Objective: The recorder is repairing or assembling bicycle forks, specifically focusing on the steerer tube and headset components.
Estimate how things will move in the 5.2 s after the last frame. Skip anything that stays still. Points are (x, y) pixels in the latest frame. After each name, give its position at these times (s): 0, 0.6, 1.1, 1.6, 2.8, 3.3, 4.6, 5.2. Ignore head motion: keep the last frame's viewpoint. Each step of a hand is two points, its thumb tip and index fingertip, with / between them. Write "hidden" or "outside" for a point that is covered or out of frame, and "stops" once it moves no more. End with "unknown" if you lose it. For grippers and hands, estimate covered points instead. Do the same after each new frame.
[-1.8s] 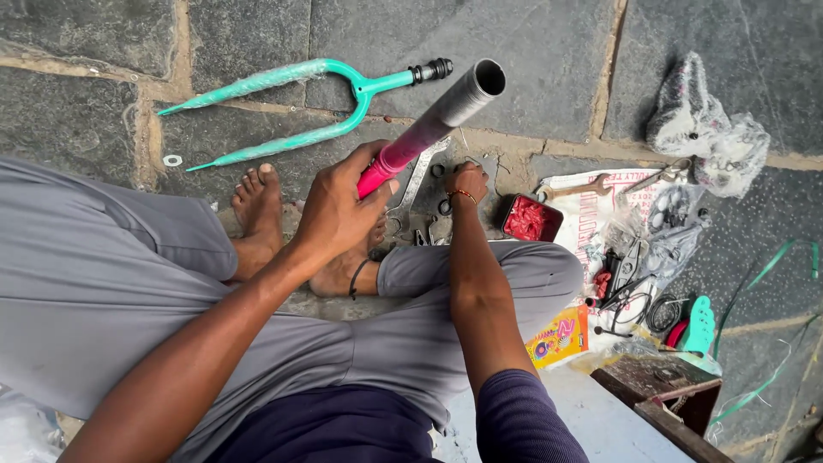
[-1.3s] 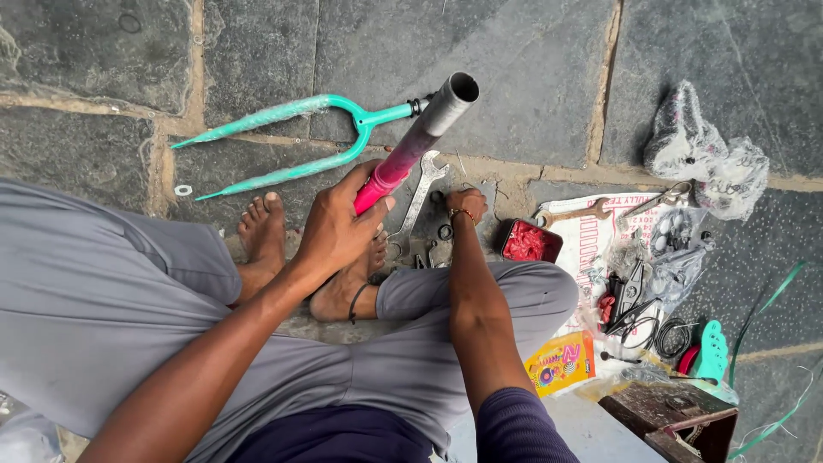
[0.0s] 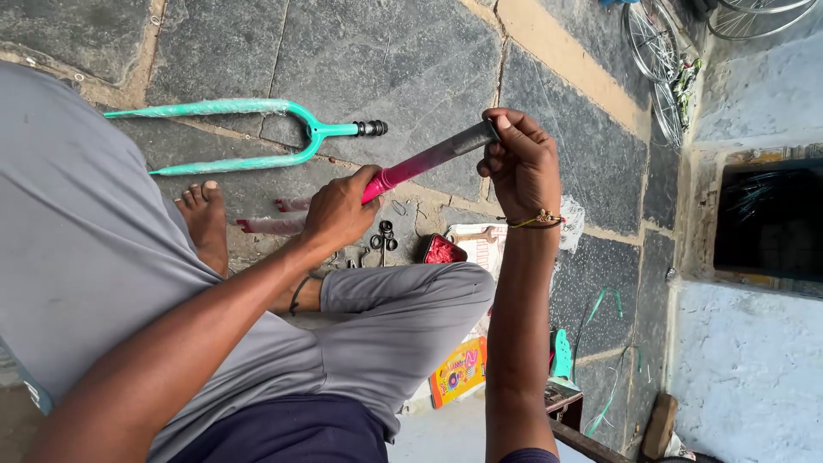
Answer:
pink bicycle fork: (360, 195) (360, 183) (365, 182) (372, 171) (386, 181) (364, 179) (300, 179) (344, 171)
thin metal headset ring: (492, 129) (387, 164) (387, 165) (386, 160) (395, 176) hidden hidden hidden
black headset ring: hidden hidden hidden hidden (498, 126) hidden (293, 170) (338, 162)
left hand: (380, 200)/(377, 174) (379, 191)/(374, 167) (383, 188)/(377, 166) (408, 173)/(395, 142) (416, 186)/(406, 163) (378, 187)/(344, 124) (298, 182)/(277, 192) (345, 170)/(326, 147)
right hand: (506, 118)/(492, 114) (455, 152)/(457, 127) (391, 175)/(393, 150) (398, 213)/(406, 205) (513, 108)/(506, 103) (577, 193)/(572, 196) (383, 362)/(394, 353) (396, 326)/(399, 318)

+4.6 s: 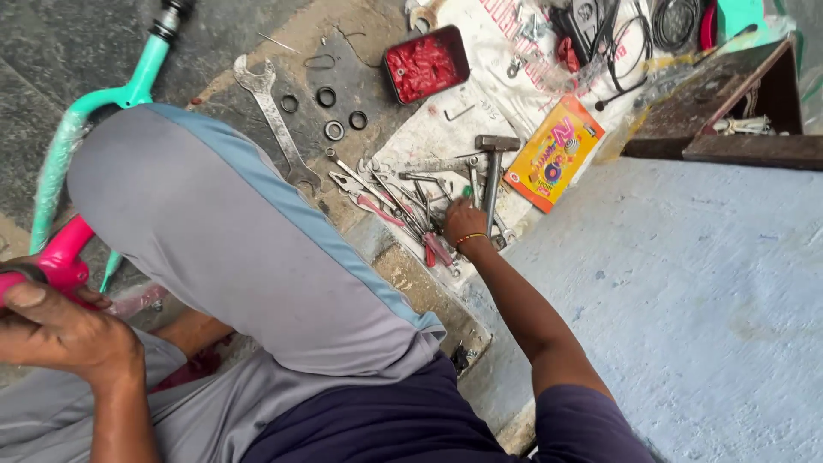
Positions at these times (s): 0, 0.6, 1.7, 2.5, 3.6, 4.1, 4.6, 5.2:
pink bicycle fork: (58, 264) (69, 207) (65, 188) (55, 187) (55, 171) (35, 145) (4, 140) outside
slim silver double-ended wrench: hidden (418, 180) outside (243, 20) (145, 94) (98, 73) (127, 133) outside
black headset ring: (28, 273) (29, 227) outside hidden outside outside outside outside
left hand: (30, 295)/(68, 291) (31, 240)/(11, 210) outside (23, 215)/outside outside outside outside outside
right hand: (453, 216)/(461, 195) (438, 176)/(436, 164) (11, 165)/(77, 141) (167, 148)/(204, 145) (124, 216)/(167, 208) (86, 216)/(159, 198) (53, 250)/(103, 241) outside/(457, 3)

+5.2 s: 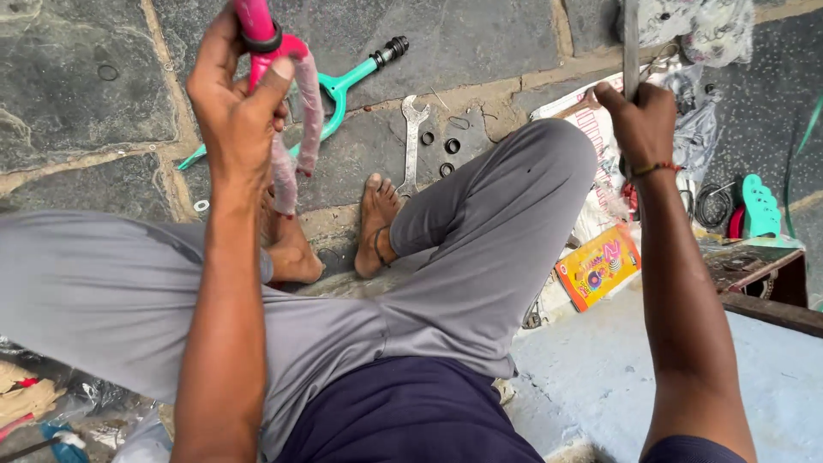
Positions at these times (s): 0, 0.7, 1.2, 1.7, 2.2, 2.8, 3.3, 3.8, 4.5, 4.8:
pink bicycle fork: (280, 64) outside (282, 11) (292, 20) (288, 21) (276, 24) (267, 24) stops
teal bicycle fork: (315, 109) (315, 109) (315, 109) (315, 109) (315, 109) (315, 109) (314, 109) (303, 147) (290, 87) (265, 142)
large wide-jawed steel wrench: (411, 148) (411, 148) (411, 148) (411, 148) (411, 148) (411, 148) (411, 148) (411, 148) (401, 132) (564, 115)
slim silver double-ended wrench: (630, 64) (463, 72) (457, 60) stops
black headset ring: (261, 40) outside outside outside (353, 7) (435, 33) (434, 45) (433, 58) stops
black headset locknut: (400, 44) (400, 44) (400, 44) (400, 44) (400, 44) (400, 44) hidden hidden outside (337, 72)
left hand: (286, 61)/(253, 12) (301, 8)/outside (316, 30)/outside (324, 38)/outside (323, 42)/outside (314, 51)/outside (379, 77)/(367, 65) (382, 132)/(370, 123) outside/(319, 9) (346, 95)/(332, 81)
right hand: (601, 89)/(617, 114) (460, 84)/(472, 82) (341, 9)/outside (341, 17)/outside (355, 17)/outside (424, 39)/(431, 21) (403, 31)/(406, 46) (412, 79)/(420, 104) (406, 154)/(415, 148) (555, 113)/(559, 117)

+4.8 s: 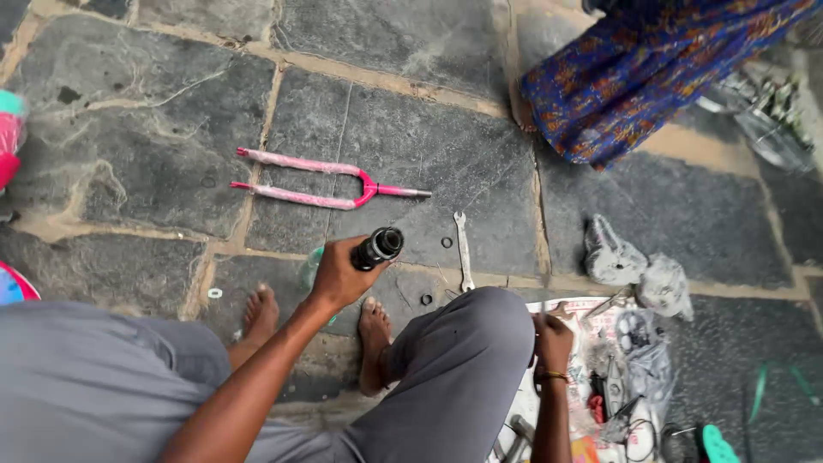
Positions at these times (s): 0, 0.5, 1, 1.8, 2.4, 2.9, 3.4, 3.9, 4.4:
teal bicycle fork: (328, 268) (321, 329) (349, 331) (357, 315) (361, 310) (374, 322) (387, 320) (372, 314) (360, 308)
large wide-jawed steel wrench: (541, 322) (608, 402) (487, 397) (502, 391) (485, 281) (524, 404) (495, 412) (506, 343) (533, 194)
black headset locknut: (390, 240) (447, 303) (477, 340) (490, 353) (463, 327) (482, 317) (485, 330) (474, 340) (445, 322)
left hand: (392, 256)/(385, 245) (432, 341)/(414, 292) (458, 351)/(458, 321) (470, 349)/(454, 325) (464, 321)/(454, 301) (493, 329)/(477, 311) (497, 335)/(485, 319) (476, 340)/(466, 321) (464, 333)/(453, 310)
right hand: (535, 318)/(538, 322) (596, 410)/(597, 397) (500, 449)/(506, 403) (525, 418)/(516, 373) (480, 231)/(486, 223) (513, 430)/(526, 426) (482, 444)/outside (507, 323)/(507, 306) (529, 228)/(536, 250)

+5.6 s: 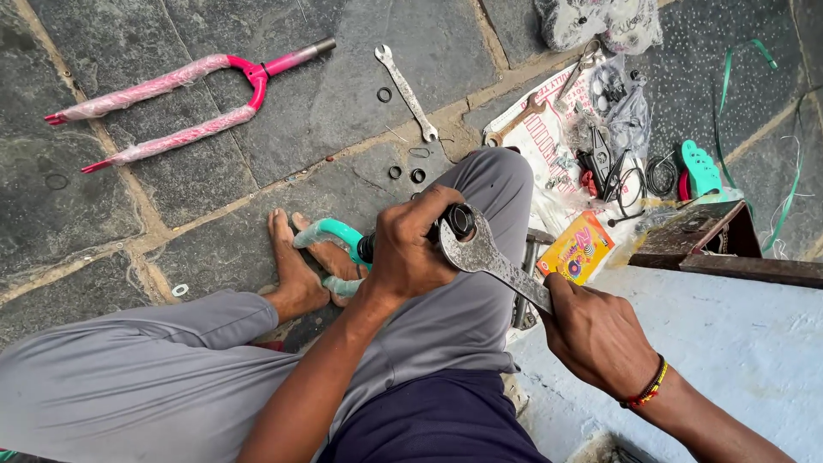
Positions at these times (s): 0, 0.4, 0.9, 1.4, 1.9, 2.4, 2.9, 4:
teal bicycle fork: (347, 247) (355, 250) (346, 280) (359, 269) (358, 258) (347, 256) (360, 296) (360, 290)
large wide-jawed steel wrench: (517, 278) (441, 134) (477, 225) (512, 313) (508, 313) (468, 141) hidden hidden
black headset locknut: (459, 221) (454, 221) (437, 239) (450, 235) (461, 218) (457, 214) (446, 227) (439, 245)
left hand: (476, 227)/(461, 205) (476, 237)/(463, 218) (455, 259)/(454, 214) (473, 252)/(464, 216) (475, 234)/(474, 205) (474, 252)/(467, 202) (461, 248)/(466, 212) (470, 265)/(435, 218)
right hand: (549, 311)/(560, 295) (386, 93)/(391, 56) (492, 35)/(505, 69) (530, 346)/(550, 344) (515, 362)/(522, 299) (428, 90)/(439, 55) unknown

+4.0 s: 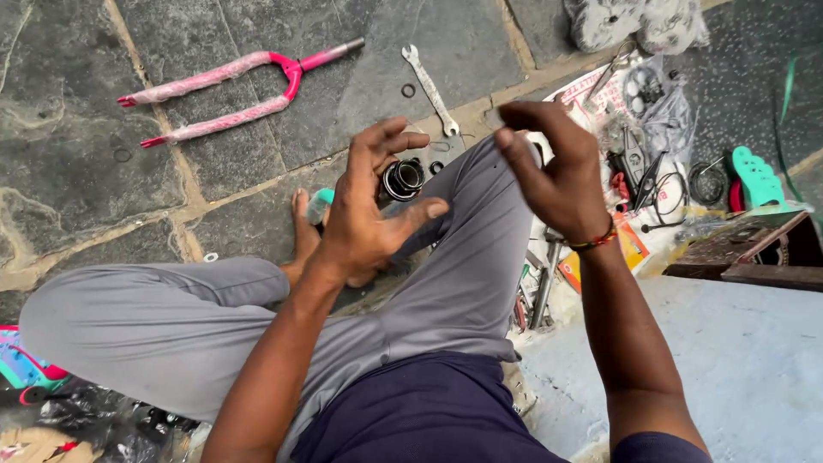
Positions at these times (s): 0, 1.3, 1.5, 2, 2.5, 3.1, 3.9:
teal bicycle fork: (332, 208) (300, 240) (298, 240) (299, 241) (301, 239) (311, 237) (293, 240)
black headset locknut: (408, 175) (396, 178) (351, 193) (357, 189) (363, 184) (396, 176) (390, 183)
left hand: (438, 198)/(403, 147) (338, 157)/(354, 171) (338, 155)/(353, 172) (337, 154)/(355, 170) (343, 155)/(360, 174) (357, 147)/(367, 171) (319, 154)/(345, 181)
right hand: (510, 133)/(519, 112) (374, 214)/(339, 169) (384, 214)/(346, 205) (392, 211)/(355, 197) (355, 210)/(353, 149) (375, 194)/(422, 179) (408, 179)/(403, 165)

